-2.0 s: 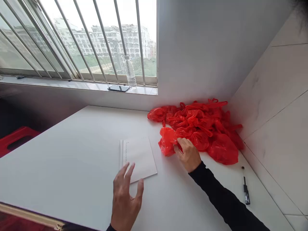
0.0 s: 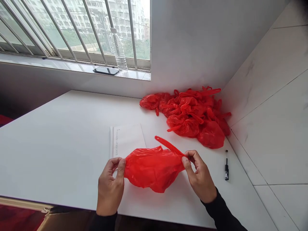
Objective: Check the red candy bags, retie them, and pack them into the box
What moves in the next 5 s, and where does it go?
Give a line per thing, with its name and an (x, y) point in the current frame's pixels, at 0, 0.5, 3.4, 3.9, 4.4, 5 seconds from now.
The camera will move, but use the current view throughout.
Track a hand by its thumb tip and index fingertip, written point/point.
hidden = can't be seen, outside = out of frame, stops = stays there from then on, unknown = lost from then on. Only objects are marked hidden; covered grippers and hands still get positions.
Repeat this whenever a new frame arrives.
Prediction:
red plastic candy bag: (153, 169) (155, 173) (161, 167) (163, 171) (171, 172) (164, 191)
left hand: (128, 162)/(128, 161) (124, 162)/(120, 157) unknown
right hand: (182, 159)/(182, 161) (185, 162)/(186, 162) (199, 151)/(198, 138) (201, 174)/(201, 156) (227, 165)/(218, 159) (177, 171)/(168, 151)

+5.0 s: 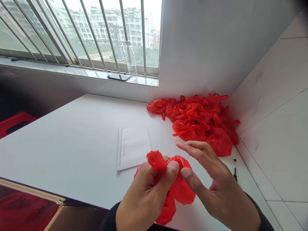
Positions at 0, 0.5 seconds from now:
red plastic candy bag: (173, 186) (168, 174)
left hand: (181, 160)/(178, 186) (175, 180)/(175, 181)
right hand: (185, 171)/(176, 151) (176, 172)/(170, 163)

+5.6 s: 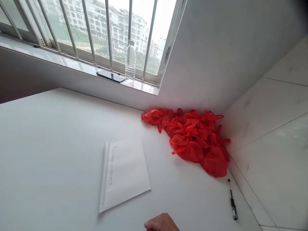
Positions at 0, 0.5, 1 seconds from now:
red plastic candy bag: (188, 148) (188, 148) (184, 193)

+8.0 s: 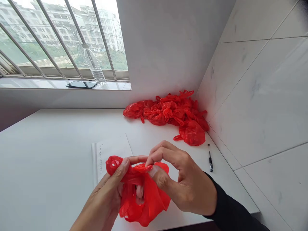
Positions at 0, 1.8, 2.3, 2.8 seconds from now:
red plastic candy bag: (143, 194) (140, 194) (135, 181) (137, 183)
left hand: (132, 167)/(143, 166) (136, 196)/(135, 174) (139, 191)/(137, 173) (141, 190)/(140, 171)
right hand: (152, 176)/(147, 177) (144, 189)/(138, 171) (144, 186)/(141, 167) (146, 188)/(140, 169)

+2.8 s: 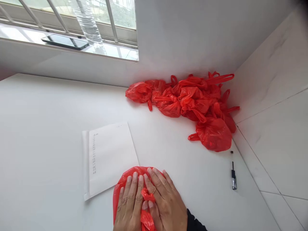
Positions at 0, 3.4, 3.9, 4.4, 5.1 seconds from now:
red plastic candy bag: (215, 135) (215, 135) (215, 135) (215, 135) (190, 136)
knotted red plastic candy bag: (140, 92) (117, 84) (130, 88) (142, 92) (142, 92)
left hand: (143, 203)/(143, 181) (127, 96)/(119, 82) unknown

